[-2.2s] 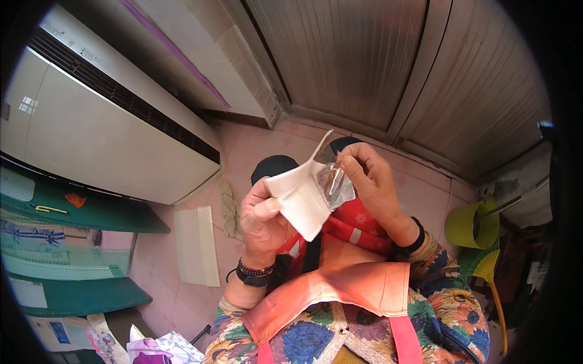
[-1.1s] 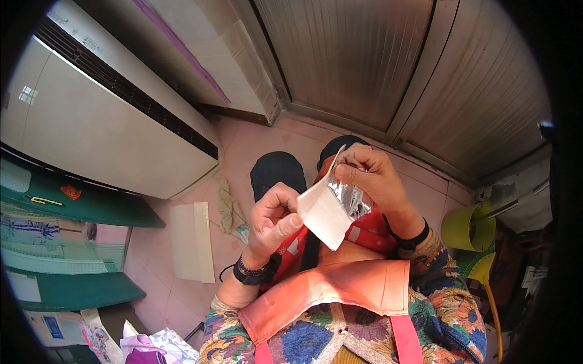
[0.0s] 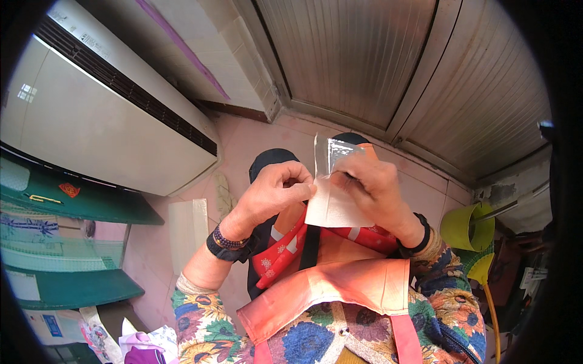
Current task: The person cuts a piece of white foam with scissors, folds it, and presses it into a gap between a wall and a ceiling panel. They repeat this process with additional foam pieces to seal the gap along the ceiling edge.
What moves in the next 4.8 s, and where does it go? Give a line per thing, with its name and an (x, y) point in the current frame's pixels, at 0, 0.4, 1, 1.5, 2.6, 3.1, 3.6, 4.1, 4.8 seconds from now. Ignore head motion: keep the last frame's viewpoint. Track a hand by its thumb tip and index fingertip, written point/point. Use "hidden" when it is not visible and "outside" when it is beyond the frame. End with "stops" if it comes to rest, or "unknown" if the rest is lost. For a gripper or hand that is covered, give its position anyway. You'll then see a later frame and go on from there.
white foam piece: (332, 200) (333, 209) (321, 219) (292, 173) (224, 158) (238, 164) (245, 168) (318, 198) (321, 182)
clear plastic backing film: (335, 153) (355, 174) (385, 145) (405, 193) hidden hidden (405, 212) stops
left hand: (312, 189)/(308, 191) (302, 205)/(320, 197) (277, 228)/(299, 219) (267, 207)/(264, 202) (248, 182)/(247, 193) (260, 186)/(259, 203) (268, 186)/(266, 203) (296, 203)/(317, 208) (300, 204)/(324, 212)
right hand: (339, 180)/(343, 174) (356, 149)/(347, 156) (405, 119)/(395, 125) (417, 182)/(421, 171) (409, 193)/(404, 203) (406, 203)/(405, 199) (409, 181)/(411, 176) (361, 182)/(358, 163) (363, 173)/(368, 165)

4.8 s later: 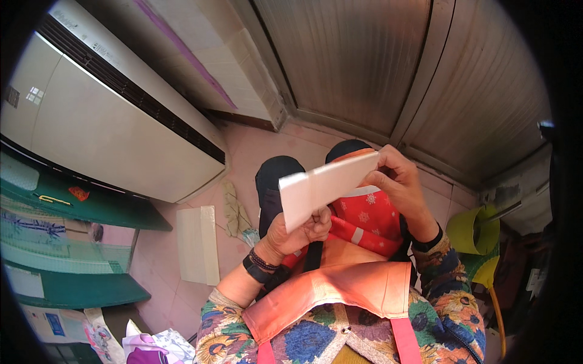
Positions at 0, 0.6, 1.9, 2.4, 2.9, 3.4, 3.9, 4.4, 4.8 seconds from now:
white foam piece: (324, 187) (335, 137) (317, 148) (321, 153) (321, 153) (327, 157) (320, 145) stops
left hand: (304, 208)/(327, 216) (293, 184)/(327, 206) (260, 148)/(264, 142) (271, 167)/(273, 161) (282, 174)/(278, 163) (290, 194)/(277, 175) (280, 183)/(267, 171) (285, 168)/(277, 153) (288, 175)/(279, 169)
right hand: (364, 178)/(369, 170) (379, 156)/(385, 155) (364, 155)/(364, 157) (364, 160)/(366, 161) (365, 156)/(367, 156) (376, 171)/(382, 165) (367, 160)/(374, 155) (369, 158)/(377, 157) (366, 150)/(373, 149)

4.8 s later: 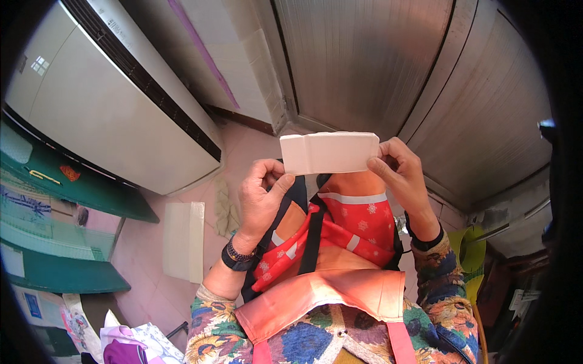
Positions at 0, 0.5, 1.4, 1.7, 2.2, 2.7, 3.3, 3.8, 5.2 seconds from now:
white foam piece: (329, 153) (329, 153) (316, 157) (319, 169) (322, 181) (321, 176) (324, 184) (318, 174) (329, 157)
left hand: (291, 177)/(284, 171) (292, 178)/(282, 176) (281, 173)/(277, 173) (285, 186)/(279, 188) (291, 201)/(283, 202) (290, 194)/(285, 196) (298, 222)/(289, 222) (293, 201)/(293, 200) (258, 156)/(265, 150)
right hand: (371, 161)/(376, 160) (368, 160)/(375, 153) (359, 142)/(353, 150) (359, 156)/(355, 166) (360, 167)/(358, 175) (364, 162)/(360, 168) (371, 156)/(354, 166) (375, 173)/(377, 155) (380, 152)/(381, 151)

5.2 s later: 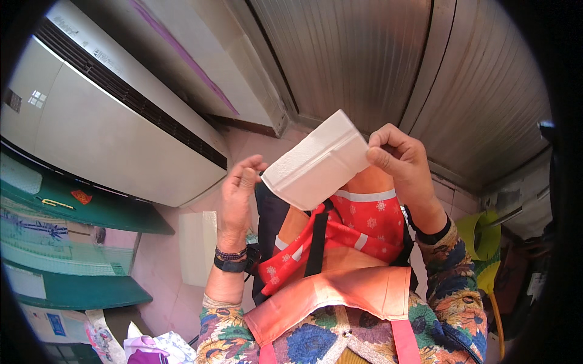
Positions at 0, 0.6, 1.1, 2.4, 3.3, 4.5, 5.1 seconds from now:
white foam piece: (317, 162) (325, 144) (315, 148) (287, 119) (288, 136) stops
left hand: (250, 166)/(259, 159) (275, 162)/(274, 153) (277, 163)/(270, 161) (262, 129)/(259, 125) (276, 145)/(274, 143) stops
right hand: (370, 151)/(371, 149) (372, 140)/(371, 139) (361, 144)/(361, 144) (318, 122)/(312, 118) (303, 139)/(303, 133) (302, 131)/(303, 127) (297, 129)/(302, 128)

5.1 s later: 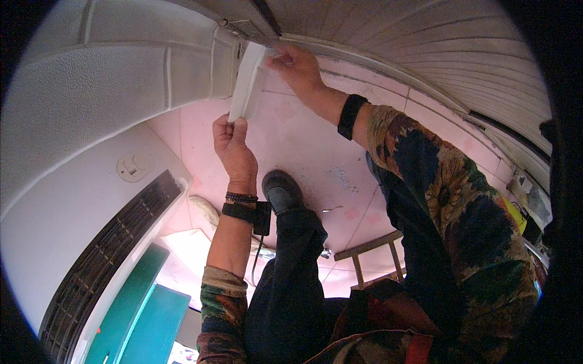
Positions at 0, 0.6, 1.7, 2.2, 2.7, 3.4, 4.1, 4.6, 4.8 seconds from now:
white foam piece: (249, 82) (249, 82) (244, 78) (243, 75) (241, 75) stops
left hand: (241, 120)/(234, 116) (242, 119)/(235, 116) (243, 115)/(236, 112) (246, 110)/(240, 108) (244, 108)/(237, 107) (239, 107)/(234, 107) stops
right hand: (264, 63)/(273, 55) (260, 71)/(259, 84) (252, 68)/(256, 80) (251, 56)/(253, 76) (250, 56)/(254, 76) (245, 58)/(254, 77) (240, 54)/(249, 71) (243, 61)/(247, 67) (262, 77)/(264, 70)

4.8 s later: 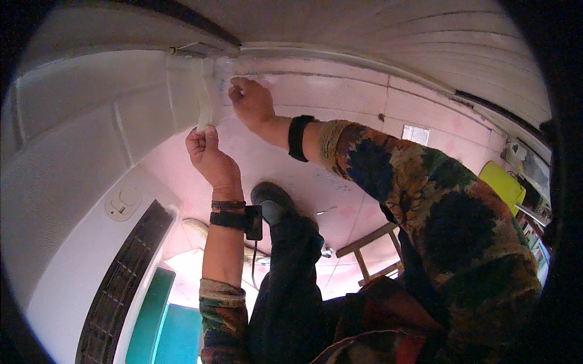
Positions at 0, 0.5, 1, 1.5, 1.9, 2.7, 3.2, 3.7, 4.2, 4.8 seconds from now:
white foam piece: (206, 93) (206, 93) (211, 84) (209, 81) (208, 81) (203, 91) stops
left hand: (209, 128)/(204, 130) (210, 129)/(204, 129) (218, 120)/(210, 120) (220, 117)/(213, 119) (217, 122)/(210, 121) (211, 125)/(206, 124) (210, 126)/(205, 127) (211, 126)/(205, 127) (213, 127)/(206, 126) (209, 129)/(202, 130)
right hand: (231, 89)/(233, 81) (223, 103)/(220, 88) (224, 86)/(220, 68) (215, 83)/(213, 68) (221, 80)/(224, 71) (214, 86)/(221, 73) (214, 70)/(220, 75) (198, 74)/(207, 74) (201, 74)/(209, 73) (203, 71)/(210, 69)

